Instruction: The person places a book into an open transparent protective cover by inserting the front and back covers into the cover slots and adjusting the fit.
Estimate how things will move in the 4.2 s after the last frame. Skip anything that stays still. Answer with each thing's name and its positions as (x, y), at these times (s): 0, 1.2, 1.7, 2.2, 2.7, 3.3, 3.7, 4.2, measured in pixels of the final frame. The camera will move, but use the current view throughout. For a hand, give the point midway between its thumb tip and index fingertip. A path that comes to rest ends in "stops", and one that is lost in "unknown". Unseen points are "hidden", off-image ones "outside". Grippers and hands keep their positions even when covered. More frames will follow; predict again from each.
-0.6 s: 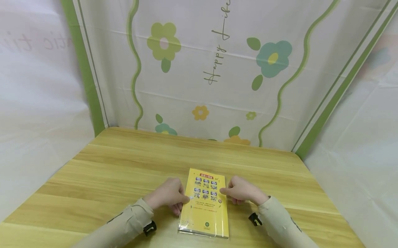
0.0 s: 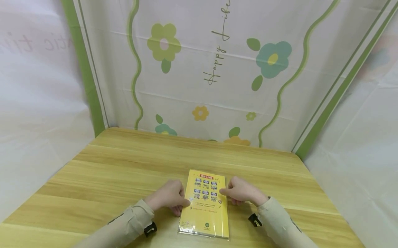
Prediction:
right hand: (226, 199) (233, 190) (232, 191) (231, 192) stops

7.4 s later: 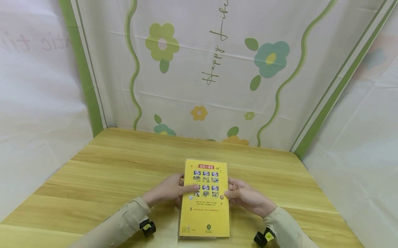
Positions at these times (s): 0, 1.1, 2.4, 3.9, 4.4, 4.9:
yellow book in clear plastic cover: (205, 197) (205, 193) (205, 195) (201, 193) (202, 187) (203, 188)
left hand: (197, 185) (200, 184) (199, 181) (195, 174) (192, 168) (194, 170)
right hand: (221, 188) (221, 185) (221, 179) (218, 179) (220, 177) (223, 180)

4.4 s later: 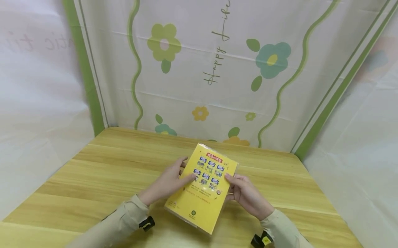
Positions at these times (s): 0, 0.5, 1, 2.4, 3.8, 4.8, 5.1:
yellow book in clear plastic cover: (203, 187) (205, 188) (208, 184) (203, 170) (203, 167) (208, 163) (210, 164)
left hand: (193, 168) (195, 169) (201, 180) (202, 184) (197, 178) (202, 172) (201, 169)
right hand: (222, 177) (225, 180) (224, 175) (218, 171) (216, 168) (221, 165) (221, 164)

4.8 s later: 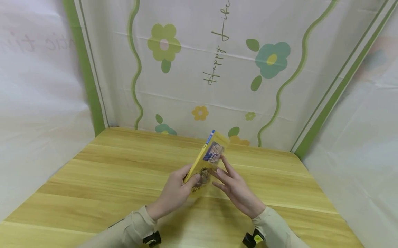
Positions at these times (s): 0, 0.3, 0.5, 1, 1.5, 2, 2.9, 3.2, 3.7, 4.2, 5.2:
yellow book in clear plastic cover: (208, 163) (210, 163) (210, 164) (210, 164) (211, 165) (211, 167) (211, 167) (212, 167) (212, 169) (210, 171) (209, 177)
left hand: (202, 171) (201, 169) (202, 169) (201, 168) (201, 170) (198, 171) (197, 168) (197, 168) (195, 170) (194, 171) (193, 176)
right hand: (221, 164) (220, 163) (221, 163) (224, 163) (227, 163) (228, 164) (229, 164) (229, 164) (229, 167) (229, 171) (227, 178)

